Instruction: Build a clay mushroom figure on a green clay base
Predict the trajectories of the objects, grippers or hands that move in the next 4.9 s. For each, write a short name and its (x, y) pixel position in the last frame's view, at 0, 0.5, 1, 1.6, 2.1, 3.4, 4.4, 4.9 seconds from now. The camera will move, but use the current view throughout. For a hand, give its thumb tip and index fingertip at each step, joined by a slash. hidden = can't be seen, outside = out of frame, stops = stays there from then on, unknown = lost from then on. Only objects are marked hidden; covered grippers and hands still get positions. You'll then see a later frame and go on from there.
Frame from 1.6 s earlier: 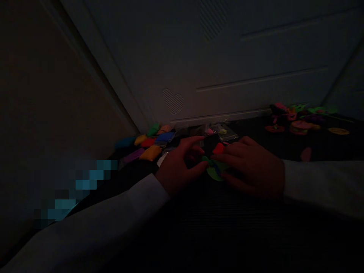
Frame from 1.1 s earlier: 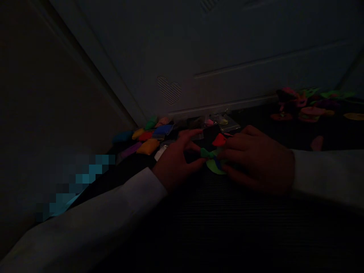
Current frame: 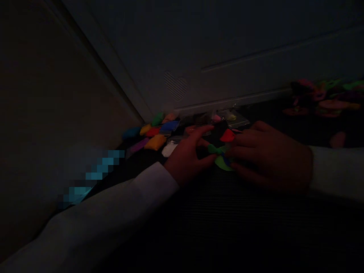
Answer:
left hand: (216, 157)/(215, 128) (216, 157)/(214, 128) (215, 157)/(212, 128) (215, 157)/(212, 128) (214, 157)/(211, 128) (213, 153)/(209, 128) (214, 154)/(212, 139) (217, 155)/(217, 140)
right hand: (234, 166)/(228, 159) (233, 166)/(227, 160) (233, 166)/(229, 160) (233, 166)/(228, 159) (233, 166)/(228, 160) (232, 166)/(218, 149) (235, 162)/(231, 148) (236, 164)/(231, 150)

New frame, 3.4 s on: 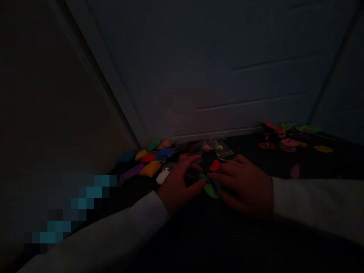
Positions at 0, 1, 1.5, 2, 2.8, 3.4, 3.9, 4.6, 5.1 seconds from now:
left hand: (203, 181)/(200, 158) (205, 182)/(203, 167) (207, 183)/(207, 168) unknown
right hand: (220, 194)/(207, 177) (222, 190)/(219, 176) (223, 191)/(219, 178) (223, 191)/(219, 178) (224, 192)/(220, 178) (225, 191)/(223, 177) (223, 192)/(221, 178) (225, 189)/(223, 176) (224, 187)/(223, 174)

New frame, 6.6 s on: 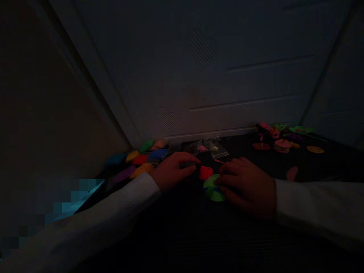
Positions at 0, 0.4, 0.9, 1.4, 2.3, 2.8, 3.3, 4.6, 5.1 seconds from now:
left hand: (195, 167)/(200, 164) (202, 167)/(203, 163) (205, 171)/(205, 167) (205, 171)/(205, 168) (204, 171)/(205, 168) (202, 168)/(202, 168) stops

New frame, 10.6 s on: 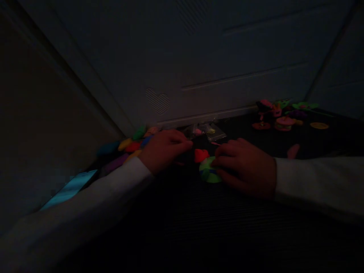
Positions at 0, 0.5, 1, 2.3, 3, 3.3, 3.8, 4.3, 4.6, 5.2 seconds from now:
green clay base with red-capped mushroom figure: (209, 168) (209, 169) (212, 167) (212, 167) (212, 167) (213, 177) stops
thin pink sculpting tool: (217, 144) (217, 144) (217, 144) (254, 102) (239, 153) (248, 162) (270, 190) (266, 182) (265, 181) (258, 183)
left hand: (194, 144)/(190, 150) (191, 144)/(191, 145) (194, 173)/(197, 172) (200, 179)/(201, 170) (201, 180)/(202, 171) (196, 180)/(203, 170) (195, 192)/(194, 168) (205, 193)/(200, 162) (205, 191)/(200, 159) (200, 184)/(196, 154)
right hand: (219, 173)/(214, 168) (219, 173)/(213, 168) (237, 132)/(229, 131) (229, 106)/(225, 106) (218, 156)/(219, 156) (223, 162)/(226, 164) (244, 180)/(237, 183) (236, 174)/(235, 174) (236, 178)/(233, 175) (238, 182)/(226, 176)

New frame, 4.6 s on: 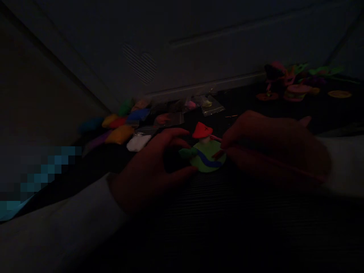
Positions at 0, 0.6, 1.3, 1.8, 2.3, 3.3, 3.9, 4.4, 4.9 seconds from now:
thin pink sculpting tool: (264, 157) (256, 159) (252, 162) (250, 163) (249, 168) (256, 163) (241, 156) (243, 158) (258, 162)
left hand: (195, 168)/(190, 134) (189, 161)/(185, 128) (191, 157)/(188, 126) (186, 156)/(183, 126) (187, 151)/(186, 140) (186, 153)/(190, 138) (185, 157)/(189, 134) (192, 158)/(194, 132) (190, 158)/(191, 132)
right hand: (230, 153)/(227, 150) (232, 158)/(218, 151) (231, 162)/(216, 156) (231, 163)/(215, 159) (231, 167)/(220, 163) (236, 158)/(236, 159) (228, 157)/(225, 155) (228, 158)/(226, 157) (237, 161)/(233, 160)

